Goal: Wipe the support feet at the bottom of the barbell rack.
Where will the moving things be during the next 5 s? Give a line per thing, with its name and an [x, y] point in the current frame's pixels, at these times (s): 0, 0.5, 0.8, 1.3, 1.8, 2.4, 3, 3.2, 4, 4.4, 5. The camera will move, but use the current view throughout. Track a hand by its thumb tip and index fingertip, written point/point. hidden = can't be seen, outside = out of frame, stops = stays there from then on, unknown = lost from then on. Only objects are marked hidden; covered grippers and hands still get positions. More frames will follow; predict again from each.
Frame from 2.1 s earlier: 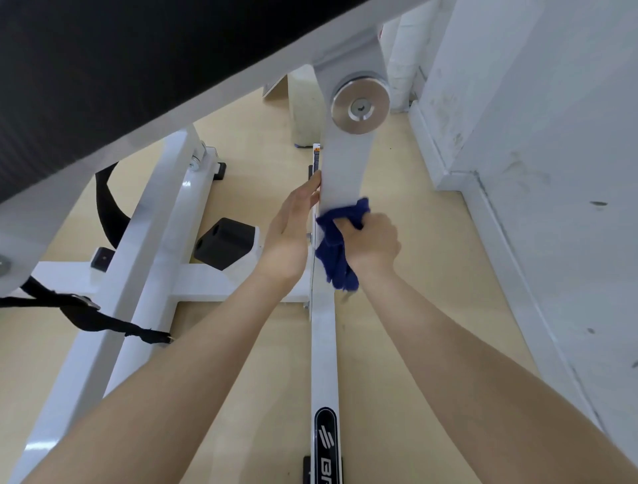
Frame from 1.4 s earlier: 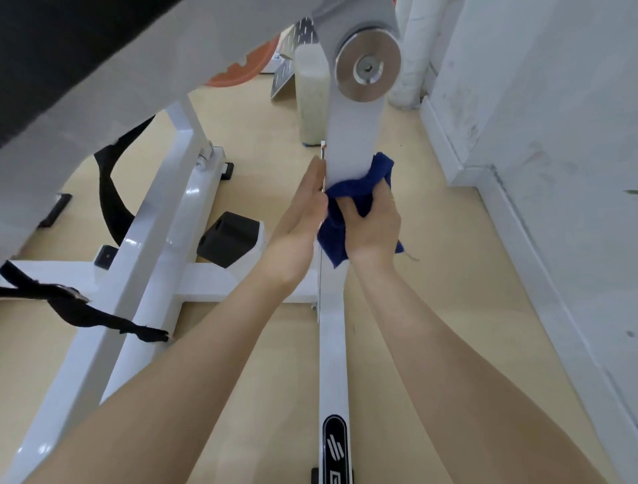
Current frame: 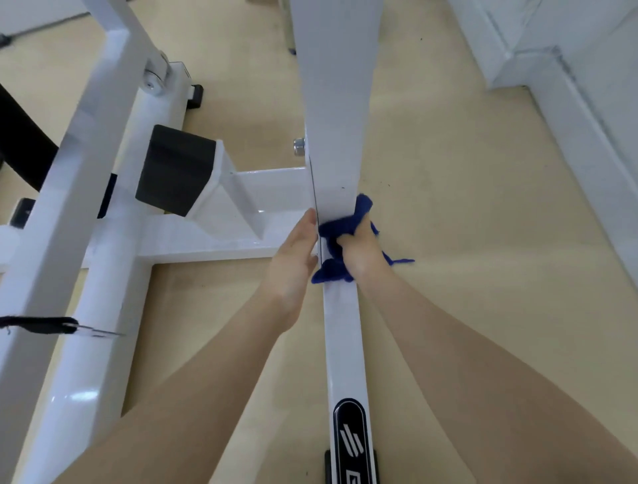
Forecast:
blue cleaning cloth: [341, 237] [343, 247] [343, 254] [318, 256] [291, 237] [277, 199] [258, 211] [288, 96] outside outside [339, 84]
left hand: [318, 219]/[339, 206] [305, 248]/[313, 208] [318, 219]/[322, 211] [273, 262]/[285, 218] [270, 228]/[267, 211] [241, 205]/[259, 194] [256, 225]/[260, 183] [212, 203]/[220, 120] [224, 182]/[236, 142] [308, 177]/[311, 121] [290, 223]/[312, 154]
right hand: [346, 241]/[336, 222] [344, 245]/[343, 227] [327, 285]/[331, 253] [343, 269]/[338, 242] [314, 246]/[291, 202] [262, 180]/[268, 138] [233, 246]/[196, 199] [302, 127]/[276, 135] [275, 29]/outside outside [285, 142]/[279, 112]

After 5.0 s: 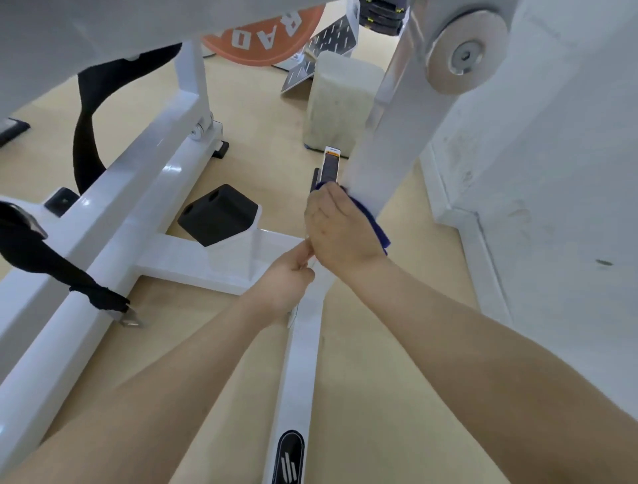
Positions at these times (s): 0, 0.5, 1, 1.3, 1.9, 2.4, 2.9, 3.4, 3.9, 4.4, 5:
blue cleaning cloth: [357, 208] [337, 223] [331, 270] [293, 259] [289, 249] [246, 248] [237, 246] [213, 233] [215, 256] [230, 264] [227, 286]
left hand: [301, 277]/[327, 238] [281, 293]/[291, 259] [239, 297]/[241, 256] [223, 284]/[230, 237] [212, 286]/[232, 244] [225, 274]/[229, 231] [210, 273]/[211, 223] [177, 267]/[180, 214] [182, 271]/[188, 221] [172, 266]/[182, 216] [181, 268]/[184, 216]
right hand: [317, 228]/[314, 207] [319, 245]/[312, 226] [297, 282]/[288, 250] [312, 289]/[301, 266] [292, 269]/[291, 262] [256, 250]/[268, 224] [242, 249]/[259, 234] [227, 249]/[217, 232] [236, 250]/[227, 247] [254, 264]/[243, 258] [245, 283]/[235, 261]

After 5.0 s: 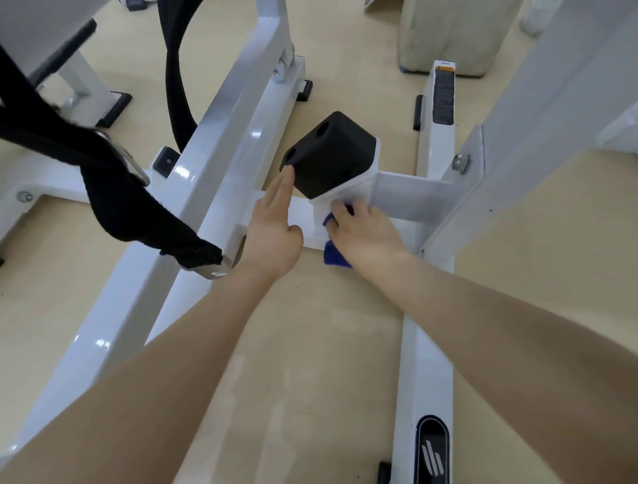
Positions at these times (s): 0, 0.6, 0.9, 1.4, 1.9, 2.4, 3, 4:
blue cleaning cloth: [335, 245] [379, 299] [382, 258] [375, 234] [323, 278] [266, 230] [277, 230] [274, 223]
left hand: [287, 225]/[286, 162] [310, 223]/[300, 152] [303, 229]/[296, 155] [275, 234]/[268, 172] [250, 249]/[243, 206] [234, 237]/[229, 198] [225, 251]/[231, 220] [219, 251]/[207, 196]
right hand: [355, 241]/[341, 215] [408, 270]/[421, 270] [387, 242]/[401, 221] [372, 266]/[376, 236] [337, 272]/[334, 251] [276, 252]/[262, 209] [284, 244]/[283, 207] [275, 243]/[271, 205]

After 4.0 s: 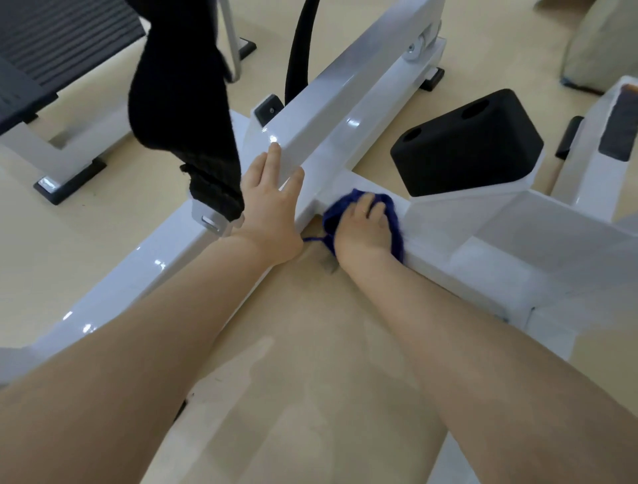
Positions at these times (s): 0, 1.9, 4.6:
blue cleaning cloth: [354, 212] [272, 244] [259, 296]
left hand: [289, 221]/[298, 156] [196, 289]/[211, 217] [205, 273]/[239, 216]
right hand: [347, 233]/[357, 190] [272, 241]/[289, 224] [262, 288]/[268, 267]

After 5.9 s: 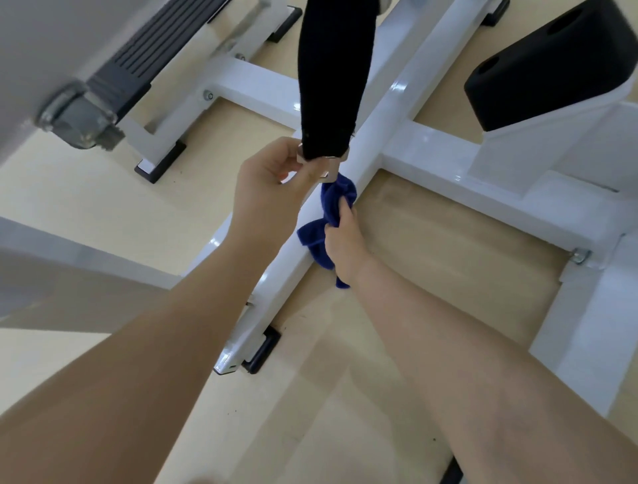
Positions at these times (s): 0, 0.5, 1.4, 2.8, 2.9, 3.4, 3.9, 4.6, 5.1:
blue cleaning cloth: [325, 225] [325, 237] [516, 375] hidden hidden hidden hidden hidden hidden
black strap with metal buckle tongue: [334, 70] [338, 77] [364, 43] [364, 43] [364, 43] [364, 43] [364, 43] hidden hidden
left hand: [327, 159]/[331, 156] [324, 179]/[328, 174] [426, 241]/[417, 246] unknown
right hand: [334, 230]/[339, 187] [329, 241]/[329, 211] [543, 371]/[492, 373] unknown

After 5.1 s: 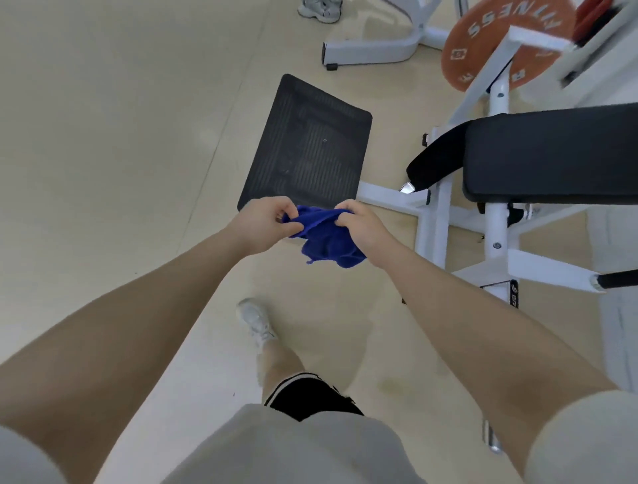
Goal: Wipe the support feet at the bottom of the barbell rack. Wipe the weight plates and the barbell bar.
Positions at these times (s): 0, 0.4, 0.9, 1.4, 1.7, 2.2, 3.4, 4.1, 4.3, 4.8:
blue cleaning cloth: [325, 234] [219, 79] outside outside outside outside [628, 10] [590, 49] [561, 60] [548, 63]
left hand: [301, 224]/[297, 226] [191, 63]/[185, 63] outside outside outside outside outside/[629, 6] [597, 13]/[609, 20] [561, 31]/[580, 35] [544, 34]/[555, 45]
right hand: [339, 221]/[333, 218] [236, 73]/[231, 73] outside outside outside outside [618, 18]/[634, 7] [585, 46]/[591, 46] [549, 51]/[550, 62] [523, 56]/[539, 58]

